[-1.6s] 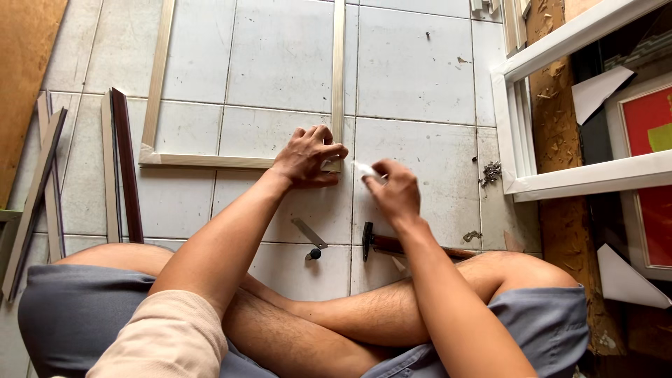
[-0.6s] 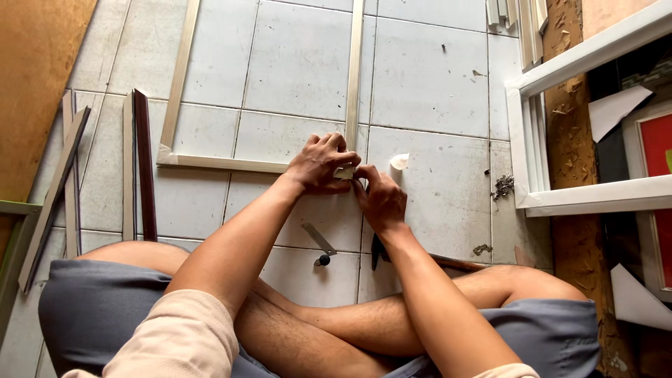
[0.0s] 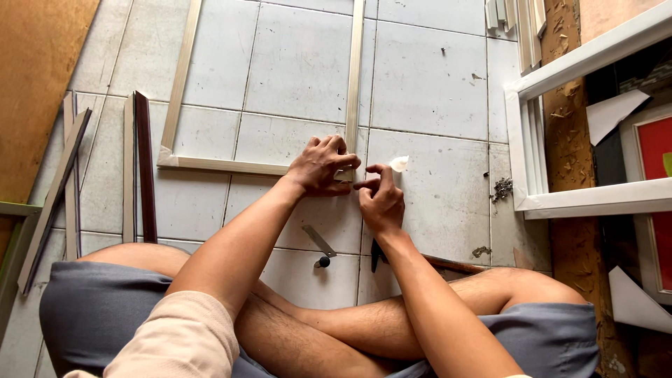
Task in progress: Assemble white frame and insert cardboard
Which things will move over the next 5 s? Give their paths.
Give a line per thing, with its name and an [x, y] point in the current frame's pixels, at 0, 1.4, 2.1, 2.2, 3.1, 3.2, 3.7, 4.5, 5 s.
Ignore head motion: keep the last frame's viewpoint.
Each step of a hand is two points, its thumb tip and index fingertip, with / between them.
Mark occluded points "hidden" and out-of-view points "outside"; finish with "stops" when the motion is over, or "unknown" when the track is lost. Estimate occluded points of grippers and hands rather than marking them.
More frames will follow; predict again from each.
cream-white rectangular picture frame: [269, 76] [272, 73] [301, 89] [301, 87] [318, 106] [319, 105] [322, 108] [291, 81] [287, 54]
small white glue bottle: [398, 167] [404, 166] [433, 161] [435, 159] [457, 158] [458, 157] [458, 162] [437, 171] [436, 166]
left hand: [346, 187]/[353, 166] [343, 191]/[354, 170] [342, 192]/[332, 170] [299, 170]/[262, 173] [201, 97]/[189, 75] [246, 88]/[226, 62] [360, 232]/[360, 203] [247, 146]/[220, 130] [301, 127]/[301, 105]
right hand: [369, 192]/[368, 171] [397, 170]/[410, 163] [426, 165]/[436, 162] [427, 163]/[438, 159] [448, 158]/[459, 162] [448, 158]/[458, 161] [448, 162]/[458, 166] [429, 177]/[449, 167] [386, 157]/[394, 127]

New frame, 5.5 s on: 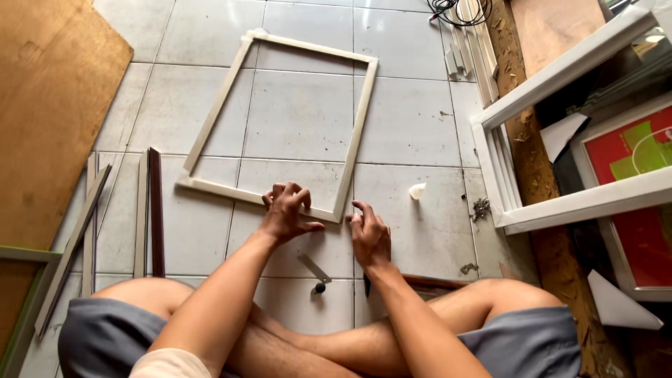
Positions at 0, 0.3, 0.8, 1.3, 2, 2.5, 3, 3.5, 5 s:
left hand: [320, 228]/[306, 207] [329, 229]/[326, 221] [341, 223]/[344, 222] [323, 216]/[325, 210] [341, 232]/[328, 218] [332, 226]/[327, 216] [333, 212]/[325, 210] [329, 207]/[323, 206] [331, 221]/[345, 207]
right hand: [356, 216]/[352, 203] [365, 209]/[357, 203] [367, 209]/[361, 203] [338, 221]/[343, 209] [351, 206]/[355, 205] [335, 217]/[343, 209] [357, 210]/[361, 204] [343, 221]/[344, 208] [345, 215]/[358, 203]

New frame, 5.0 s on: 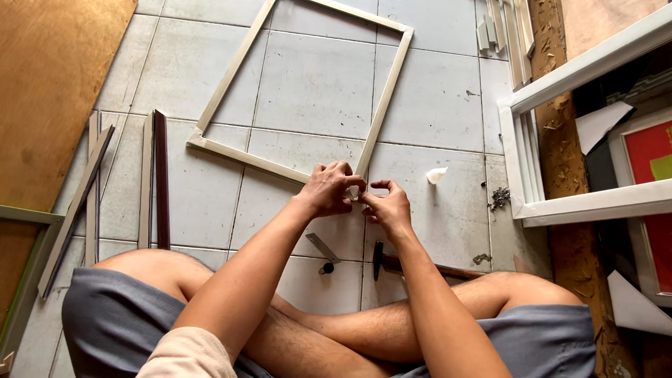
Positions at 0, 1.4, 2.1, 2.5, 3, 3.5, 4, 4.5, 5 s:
left hand: [344, 202]/[360, 188] [342, 205]/[343, 182] [344, 197]/[348, 185] [345, 197]/[345, 185] [349, 197]/[344, 187] [345, 202]/[367, 176] stops
right hand: [361, 197]/[374, 185] [364, 183]/[362, 193] [357, 178]/[358, 197] [358, 182]/[357, 195] [357, 182]/[357, 196] [363, 188]/[362, 200] [361, 186]/[358, 198] stops

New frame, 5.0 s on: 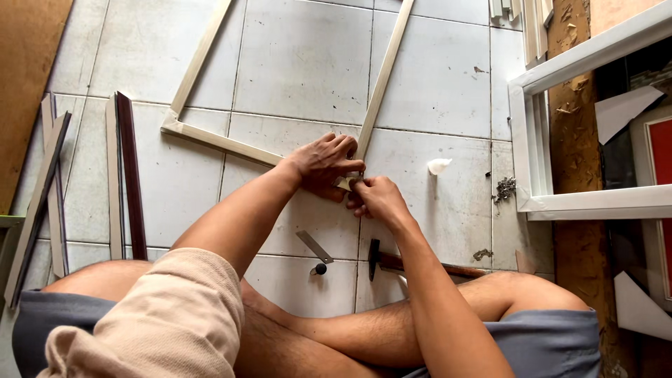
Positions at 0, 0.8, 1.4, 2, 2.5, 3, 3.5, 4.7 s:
cream-white rectangular picture frame: [290, 68] [268, 66] [269, 71] [269, 68] [270, 73] stops
small white glue bottle: [437, 166] [433, 163] [378, 179] [393, 176] [375, 192] [374, 196] stops
left hand: [338, 193]/[361, 165] [342, 183]/[355, 154] [340, 177]/[352, 151] [338, 177]/[351, 151] [341, 181]/[354, 155] stops
right hand: [353, 184]/[349, 195] [423, 163]/[430, 157] [358, 181]/[370, 175] [384, 187]/[393, 172] [369, 198]/[377, 190] [372, 202]/[378, 196] stops

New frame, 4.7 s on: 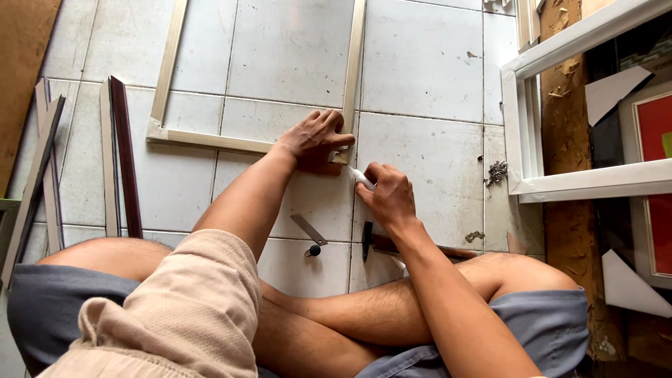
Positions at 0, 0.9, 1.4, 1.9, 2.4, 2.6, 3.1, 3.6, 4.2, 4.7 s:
cream-white rectangular picture frame: [261, 61] [265, 50] stops
small white glue bottle: [363, 180] [400, 143] stops
right hand: [360, 184]/[368, 184] [385, 158]/[397, 152] [358, 171]/[357, 152] [361, 168]/[361, 157] [353, 162]/[356, 150] [352, 158]/[353, 152] [360, 159]/[355, 150] [359, 160]/[356, 150] [353, 166]/[346, 153] [354, 166]/[344, 154]

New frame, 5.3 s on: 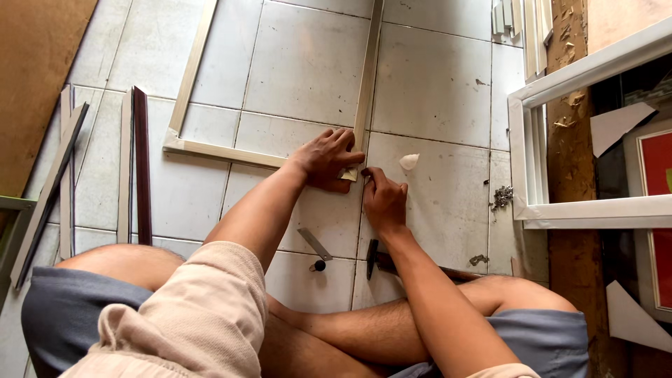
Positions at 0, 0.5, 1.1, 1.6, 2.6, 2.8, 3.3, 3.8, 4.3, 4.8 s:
cream-white rectangular picture frame: [282, 69] [283, 67] [280, 69] [272, 100] [318, 44] [379, 8] [379, 54] [431, 7] [434, 74] [444, 92]
left hand: [345, 185]/[358, 159] [345, 184]/[358, 157] [295, 171]/[294, 157] [269, 190]/[285, 184] [252, 145]/[234, 132] [258, 131]/[240, 107] [266, 149]/[256, 130] [258, 143]/[242, 112] [271, 158]/[271, 72] [308, 185]/[310, 120]
right hand: [372, 182]/[364, 174] [372, 181]/[365, 174] [376, 181]/[365, 175] [399, 138]/[375, 141] [366, 154]/[373, 141] [365, 161]/[380, 148] [358, 181]/[372, 170] [341, 188]/[358, 178] [333, 202]/[344, 192] [316, 213]/[316, 210]

